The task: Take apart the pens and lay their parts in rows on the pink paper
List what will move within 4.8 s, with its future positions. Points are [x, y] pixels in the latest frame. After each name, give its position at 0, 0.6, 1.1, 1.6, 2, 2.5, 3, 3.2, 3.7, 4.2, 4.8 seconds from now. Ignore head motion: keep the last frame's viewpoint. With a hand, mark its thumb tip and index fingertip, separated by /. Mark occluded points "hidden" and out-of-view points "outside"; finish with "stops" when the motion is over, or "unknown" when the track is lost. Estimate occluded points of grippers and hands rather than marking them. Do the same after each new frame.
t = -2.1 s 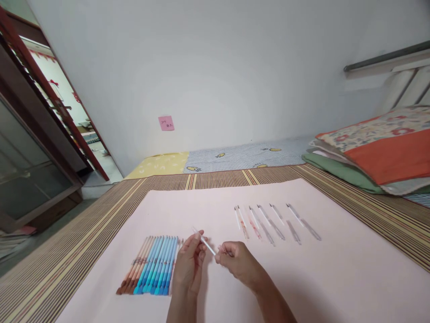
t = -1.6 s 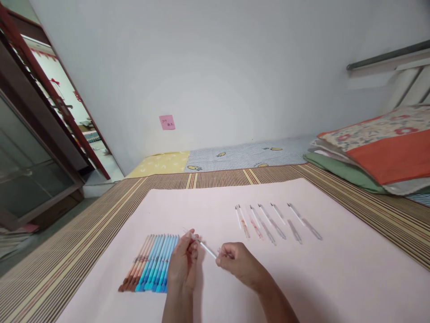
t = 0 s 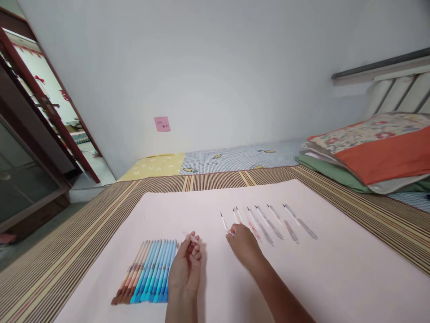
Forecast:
translucent pen front section: [192, 238] [191, 238] [194, 239] [223, 242] [232, 213] [233, 214] stops
left hand: [191, 237]/[193, 234] [189, 237]/[190, 234] [189, 237]/[190, 234] [225, 244]/[225, 256] [213, 235]/[217, 241] [210, 234]/[216, 238] [204, 233]/[210, 236] [199, 234]/[206, 237] [189, 232]/[195, 234] [177, 235]/[181, 234] [178, 235]/[181, 234]
right hand: [232, 237]/[231, 242] [226, 227]/[227, 230] [226, 224]/[226, 228] [218, 239]/[227, 245] [226, 206]/[229, 206] [223, 208]/[227, 205] [230, 203]/[232, 202] [237, 219]/[237, 225] [230, 228]/[228, 227] [243, 231]/[242, 237] [233, 238]/[230, 241]

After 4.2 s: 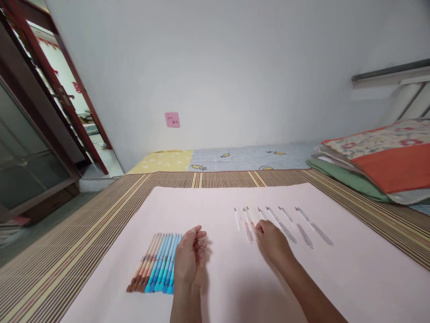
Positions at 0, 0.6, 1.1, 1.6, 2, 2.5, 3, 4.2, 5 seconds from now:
peach patterned pen (barrel): [203, 273] [203, 273] [203, 273] [200, 277] [216, 266] [238, 265] [247, 253] [249, 254] [246, 256]
left hand: [197, 228]/[200, 227] [198, 229]/[200, 228] [170, 233]/[172, 230] [166, 236]/[165, 235] [170, 236]/[171, 232] [217, 229]/[218, 229] [220, 226]/[223, 227] [222, 228]/[223, 232] [215, 228]/[215, 227]
right hand: [261, 230]/[259, 236] [250, 237]/[246, 239] [252, 240]/[249, 240] [204, 285]/[198, 275] [225, 272]/[220, 268] [235, 256]/[236, 266] [244, 239]/[239, 258] [244, 242]/[240, 260] [247, 247]/[239, 266]

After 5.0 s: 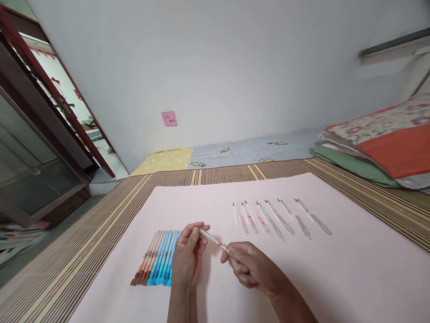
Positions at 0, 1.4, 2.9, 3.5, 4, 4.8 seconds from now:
peach patterned pen (barrel): [228, 252] [230, 245] [227, 247] [226, 248] [229, 249] [248, 237]
left hand: [199, 227]/[201, 225] [206, 226]/[206, 231] [208, 227]/[202, 238] [208, 227]/[202, 238] [204, 226]/[200, 236] [198, 226]/[194, 236]
right hand: [229, 243]/[224, 261] [225, 245]/[228, 254] [225, 238]/[223, 253] [224, 240]/[222, 253] [223, 250]/[229, 254] [242, 246]/[245, 249]

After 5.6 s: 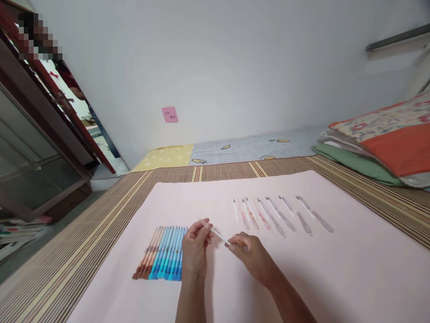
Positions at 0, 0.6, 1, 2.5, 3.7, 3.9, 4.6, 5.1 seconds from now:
peach patterned pen (barrel): [242, 245] [241, 245] [241, 245] [241, 239] [220, 216] [221, 215] [221, 231] [223, 232]
thin white pen refill: [218, 235] [218, 236] [220, 237] [229, 221] [222, 206] [224, 205] [224, 209] [224, 209]
translucent pen front section: [204, 223] [200, 223] [195, 224] [202, 228] [195, 228] [197, 227] [207, 229] [209, 228]
left hand: [211, 223]/[208, 220] [206, 222]/[203, 218] [199, 222]/[195, 219] [205, 221]/[203, 221] [196, 221]/[196, 222] [197, 220]/[198, 221] [212, 226]/[213, 225] [215, 227]/[218, 226]
right hand: [229, 244]/[232, 253] [231, 243]/[235, 253] [232, 245]/[240, 254] [234, 239]/[243, 244] [226, 217]/[223, 214] [226, 216]/[224, 213] [211, 232]/[216, 236] [214, 231]/[221, 236]

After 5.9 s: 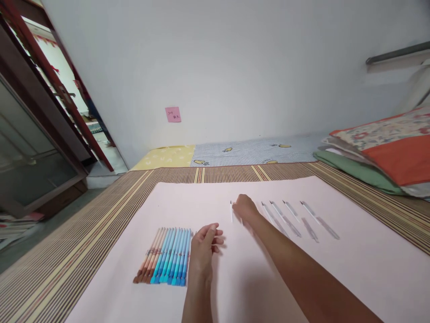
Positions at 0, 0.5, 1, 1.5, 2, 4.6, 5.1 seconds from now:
peach patterned pen (barrel): [240, 214] [239, 219] [237, 224] stops
right hand: [235, 206]/[236, 205] [239, 202]/[241, 206] [238, 221]/[237, 217] [235, 232]/[233, 229] [242, 231]/[236, 231] unknown

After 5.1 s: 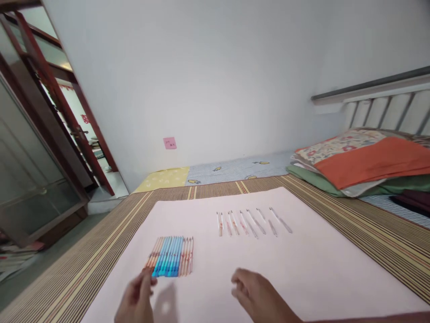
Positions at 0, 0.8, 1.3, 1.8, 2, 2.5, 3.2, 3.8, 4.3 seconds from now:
pink patterned pen: [191, 255] [197, 247] [204, 240] [197, 241] [198, 242] [195, 245] [197, 244] [205, 251] [194, 302]
right hand: [237, 292]/[233, 289] [205, 255]/[197, 251] [208, 243]/[208, 245] [198, 231]/[196, 245] [198, 232]/[197, 245] [193, 237]/[195, 249] [196, 240]/[197, 247] [207, 252]/[212, 262] [193, 316]/outside

